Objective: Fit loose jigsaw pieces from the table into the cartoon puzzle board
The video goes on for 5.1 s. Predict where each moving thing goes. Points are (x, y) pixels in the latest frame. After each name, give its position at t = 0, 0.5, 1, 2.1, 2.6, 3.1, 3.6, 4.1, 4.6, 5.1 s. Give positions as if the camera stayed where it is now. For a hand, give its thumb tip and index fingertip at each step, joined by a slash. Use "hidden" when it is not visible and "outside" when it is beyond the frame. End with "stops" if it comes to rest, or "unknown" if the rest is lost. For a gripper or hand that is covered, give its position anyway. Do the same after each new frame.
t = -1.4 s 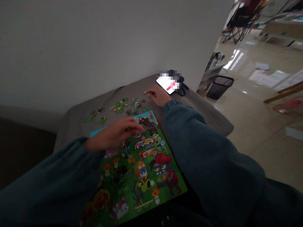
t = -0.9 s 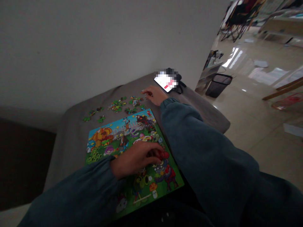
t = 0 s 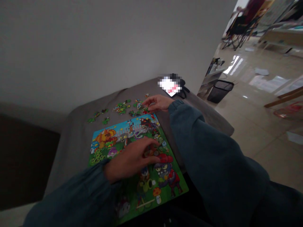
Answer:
red and green jigsaw piece: (144, 106) (145, 138) (158, 155) (154, 153) stops
gray patterned jigsaw piece: hidden hidden hidden hidden (135, 104) (139, 103) (136, 105) (127, 122) (121, 131) (122, 134)
left hand: (159, 158)/(158, 147) (110, 128)/(110, 126) (114, 131)/(116, 130) (115, 133)/(119, 131) (115, 133)/(119, 132) (114, 132)/(119, 130) stops
right hand: (147, 110)/(143, 105) (150, 140)/(148, 138) (162, 157)/(158, 158) (155, 170)/(137, 149) (147, 154)/(131, 135) (137, 107)/(138, 103) (137, 106)/(139, 106) (132, 123)/(131, 123) (131, 128)/(120, 132) (128, 136)/(121, 135)

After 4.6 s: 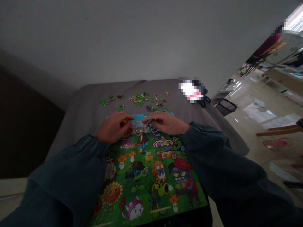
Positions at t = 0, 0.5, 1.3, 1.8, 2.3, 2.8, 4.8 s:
left hand: (131, 121)/(134, 120) (130, 122)/(134, 121) (138, 132)/(144, 131) (131, 113)/(133, 111) (144, 106)/(142, 98) (144, 106)/(138, 101) unknown
right hand: (153, 122)/(141, 123) (145, 130)/(138, 127) (144, 133)/(146, 112) (149, 113)/(146, 108) (154, 109)/(151, 108) (154, 109)/(150, 107) (159, 103)/(157, 102)

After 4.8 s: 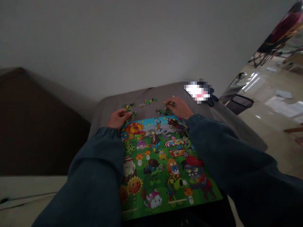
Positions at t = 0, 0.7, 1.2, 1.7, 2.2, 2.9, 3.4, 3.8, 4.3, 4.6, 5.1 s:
green and brown jigsaw piece: (166, 103) (129, 158) (130, 158) hidden hidden hidden hidden hidden hidden hidden hidden
green jigsaw piece with white marking: hidden (136, 119) (136, 119) (154, 140) (194, 172) (187, 183) (175, 182) (174, 182) (177, 178) (177, 178) (181, 181)
right hand: (168, 106)/(166, 106) (131, 159)/(129, 159) (130, 162)/(127, 150) (154, 143)/(153, 134) (197, 180)/(189, 165) (192, 189)/(185, 186) (178, 188)/(175, 185) (178, 190)/(172, 183) (180, 183)/(178, 178) (181, 180)/(182, 182) (186, 187)/(182, 183)

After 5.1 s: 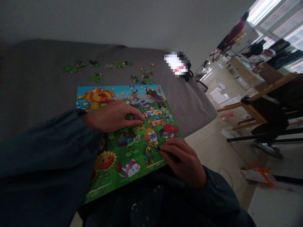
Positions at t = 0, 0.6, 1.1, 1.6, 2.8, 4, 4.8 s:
green jigsaw piece with white marking: (158, 148) (154, 148) (154, 151) (153, 152) (162, 144) (139, 140) (138, 138)
left hand: (142, 123)/(144, 122) (143, 123)/(144, 121) (143, 122)/(144, 122) (142, 122)/(144, 121) (158, 125)/(153, 128) (145, 106)/(141, 112) (137, 139)/(134, 131)
right hand: (163, 151)/(160, 149) (157, 165)/(152, 155) (157, 168)/(152, 155) (154, 170)/(149, 155) (166, 149)/(166, 142) (143, 144)/(139, 145) (146, 147)/(140, 143)

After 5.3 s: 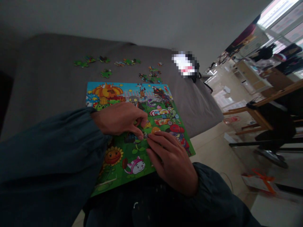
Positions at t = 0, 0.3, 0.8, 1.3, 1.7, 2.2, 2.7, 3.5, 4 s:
green jigsaw piece with white marking: (145, 136) (145, 136) (145, 136) (145, 136) (145, 136) (145, 136) (145, 135) (142, 143) (161, 133)
left hand: (144, 134)/(141, 128) (145, 134)/(141, 128) (144, 136)/(141, 128) (144, 136)/(141, 128) (145, 136)/(142, 128) (145, 136)/(141, 128) (159, 115)/(147, 124) (168, 118)/(162, 135) (161, 108)/(164, 127)
right hand: (148, 150)/(144, 141) (154, 162)/(148, 149) (154, 170)/(149, 155) (152, 172)/(148, 154) (153, 183)/(150, 155) (151, 190)/(149, 154) (143, 165)/(144, 140) (145, 143)/(141, 143) (167, 141)/(159, 137)

